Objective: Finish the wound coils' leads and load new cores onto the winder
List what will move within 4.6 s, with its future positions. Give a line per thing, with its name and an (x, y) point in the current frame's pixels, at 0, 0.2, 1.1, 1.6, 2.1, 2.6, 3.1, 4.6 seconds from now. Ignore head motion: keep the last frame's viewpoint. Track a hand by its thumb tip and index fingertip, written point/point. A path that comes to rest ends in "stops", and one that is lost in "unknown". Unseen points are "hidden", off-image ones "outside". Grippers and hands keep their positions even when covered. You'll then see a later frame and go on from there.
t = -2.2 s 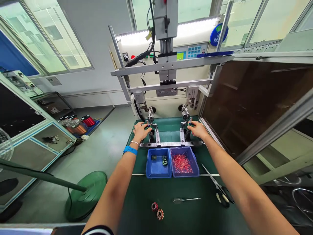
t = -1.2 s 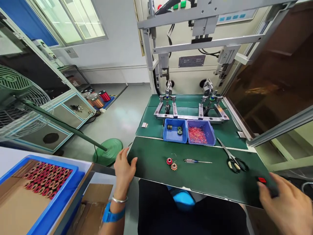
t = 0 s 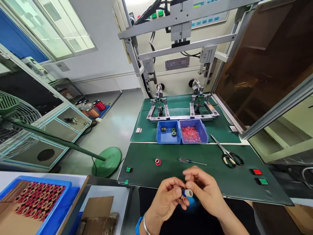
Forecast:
copper-wound stator coil: (186, 193) (184, 190) (172, 178) (178, 187) (180, 192) (180, 191) (183, 198) (192, 203)
left hand: (180, 189)/(184, 187) (178, 186)/(182, 184) (165, 176)/(165, 168) (173, 190)/(171, 177) (175, 194)/(179, 187) (177, 190)/(179, 185) (187, 204)/(185, 195) (191, 200)/(196, 204)
right hand: (188, 182)/(186, 179) (191, 188)/(187, 184) (173, 177)/(169, 169) (192, 178)/(191, 175) (184, 186)/(182, 190) (188, 196)/(184, 201) (187, 189)/(185, 194) (188, 187)/(190, 195)

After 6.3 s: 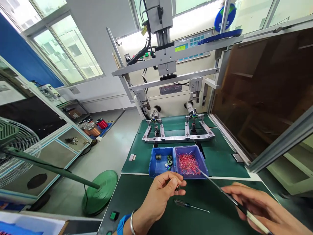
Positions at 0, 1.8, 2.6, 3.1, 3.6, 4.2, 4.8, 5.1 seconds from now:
copper-wound stator coil: (178, 187) hidden (134, 196) stops
red-wound stator coil: (148, 208) (148, 208) hidden hidden (135, 229) (155, 229) outside outside
black-handled scissors: (232, 199) (220, 216) stops
left hand: (179, 176)/(180, 185) (132, 191)/(135, 192) outside/(155, 231) unknown
right hand: (235, 209)/(221, 192) (201, 208)/(198, 202) unknown

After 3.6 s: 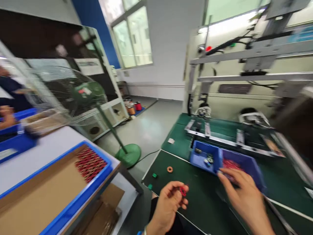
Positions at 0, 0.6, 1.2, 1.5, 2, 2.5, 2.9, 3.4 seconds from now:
red-wound stator coil: (183, 191) (205, 202) (219, 222) (222, 230) (218, 225) (222, 230) outside outside
left hand: (184, 192)/(185, 188) (206, 199)/(203, 189) (218, 218)/(220, 208) (222, 225)/(224, 213) (219, 221)/(219, 207) (226, 234)/(220, 211) outside/(224, 215) outside
right hand: (219, 173)/(219, 171) (215, 201)/(209, 190) (234, 226)/(222, 208) (231, 225)/(224, 226) (236, 232)/(235, 226) outside/(233, 231) outside/(230, 233) (238, 231)/outside

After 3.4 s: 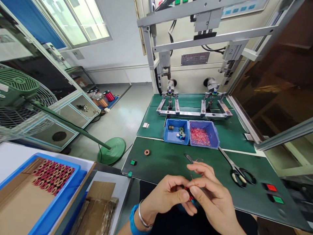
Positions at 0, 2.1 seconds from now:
red-wound stator coil: (190, 195) (201, 144)
black-handled scissors: (235, 167) (240, 161)
left hand: (190, 195)/(195, 195) (207, 137)/(202, 145)
right hand: (191, 185)/(188, 190) (239, 166)/(224, 156)

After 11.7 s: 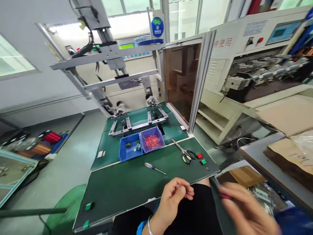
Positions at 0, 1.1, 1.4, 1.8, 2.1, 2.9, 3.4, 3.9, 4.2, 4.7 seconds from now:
small clear-handled screwdriver: (155, 168) (155, 168) (155, 168) (155, 168) (155, 168) (155, 168) (155, 168) (155, 168) (155, 168) (151, 174)
small red-wound coil: (224, 195) (150, 194) (152, 194) (151, 193) (152, 194) (153, 197) (154, 200) (153, 193) (155, 198) (170, 178)
left hand: (185, 186)/(188, 187) (150, 196)/(148, 189) (151, 197)/(150, 187) (152, 196)/(150, 191) (153, 199)/(150, 195) (152, 196)/(152, 192) (155, 195)/(153, 200) (150, 191)/(152, 189) (153, 201)/(154, 180) (148, 175)/(151, 176)
right hand: (204, 194)/(199, 187) (156, 190)/(155, 186) (154, 191)/(152, 194) (161, 179)/(159, 183) (154, 192)/(154, 196) (153, 192)/(155, 201) (154, 199)/(156, 207) (162, 201)/(162, 210) (157, 202)/(152, 196) (169, 180)/(166, 175)

